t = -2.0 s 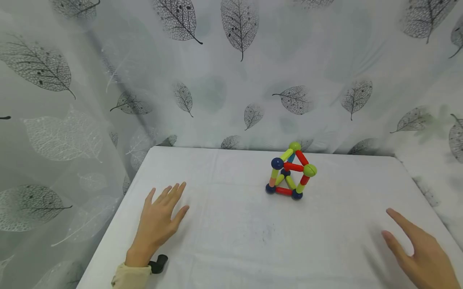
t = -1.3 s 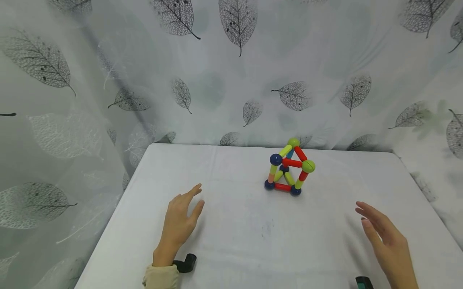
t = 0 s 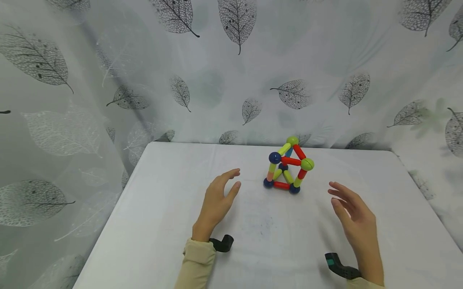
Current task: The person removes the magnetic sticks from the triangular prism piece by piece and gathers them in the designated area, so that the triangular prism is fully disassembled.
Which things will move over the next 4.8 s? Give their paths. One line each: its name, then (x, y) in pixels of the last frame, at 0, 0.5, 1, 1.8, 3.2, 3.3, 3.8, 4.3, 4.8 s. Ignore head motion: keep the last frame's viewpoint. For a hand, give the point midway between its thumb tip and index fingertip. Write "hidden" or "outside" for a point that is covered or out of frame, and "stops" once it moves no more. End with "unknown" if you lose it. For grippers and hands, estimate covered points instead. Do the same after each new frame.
left hand: (242, 177) (263, 166) (292, 165) (304, 164) (304, 164) (304, 164) (304, 165) (303, 166) (294, 163)
right hand: (334, 191) (319, 173) (311, 161) stops

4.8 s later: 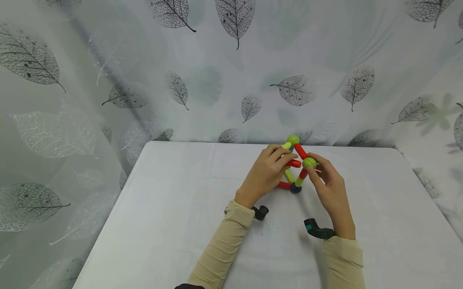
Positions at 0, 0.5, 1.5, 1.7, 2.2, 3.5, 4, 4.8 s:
red magnetic stick: (293, 163) (292, 163) (291, 162) (291, 162) (292, 163) (297, 201) (293, 215) (292, 219)
left hand: (295, 162) (291, 161) (285, 159) (285, 159) (285, 159) (280, 158) stops
right hand: (310, 161) (305, 162) (292, 164) (293, 165) (294, 166) (299, 203) (295, 218) (293, 221)

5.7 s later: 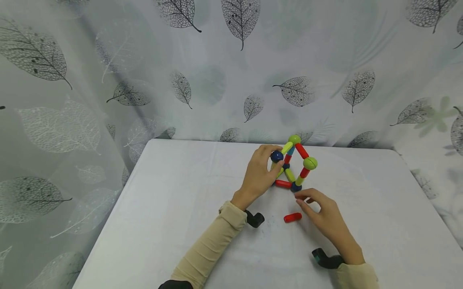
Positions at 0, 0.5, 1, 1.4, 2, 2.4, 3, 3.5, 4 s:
left hand: (284, 156) (281, 155) (276, 151) (280, 151) (302, 154) (306, 156) stops
right hand: (298, 199) (294, 180) (283, 168) (294, 167) (313, 162) stops

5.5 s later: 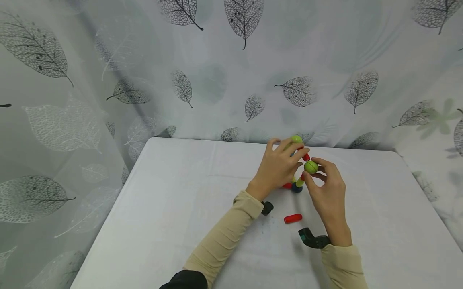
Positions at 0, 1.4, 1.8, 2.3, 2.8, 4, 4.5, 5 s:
green magnetic ball: (311, 167) (311, 167) (311, 167) (312, 168) (317, 167) (320, 185) (318, 191) (317, 191)
left hand: (306, 156) (307, 171) (310, 171) (311, 172) (313, 171) (308, 173) (312, 172) (309, 160)
right hand: (312, 167) (312, 166) (313, 166) (313, 167) (318, 166) (323, 183) (319, 189) (318, 190)

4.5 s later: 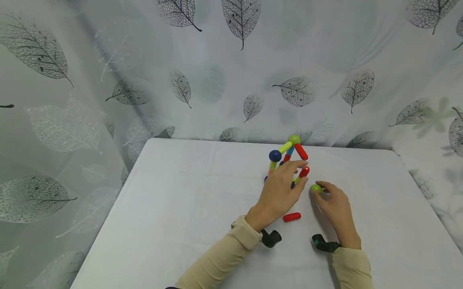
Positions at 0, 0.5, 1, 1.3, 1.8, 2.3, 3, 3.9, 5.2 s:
red magnetic stick: (302, 152) (302, 152) (302, 152) (302, 152) (302, 152) (301, 150) (303, 149) (307, 149) (313, 166)
left hand: (309, 171) (307, 159) (296, 140) (293, 135) (298, 135) (299, 137) (301, 139) (302, 139) (293, 137)
right hand: (317, 188) (316, 189) (317, 173) (317, 160) (310, 148) (301, 146) (302, 147) (305, 147) (312, 166)

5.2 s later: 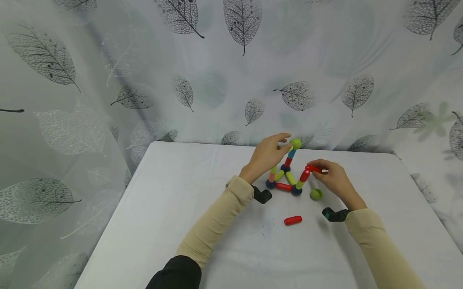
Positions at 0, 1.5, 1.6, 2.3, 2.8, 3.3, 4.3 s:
left hand: (294, 141) (289, 149) (289, 149) (284, 153) (282, 156) stops
right hand: (312, 169) (315, 178) (315, 178) (312, 164) (302, 148) (290, 151) (289, 152)

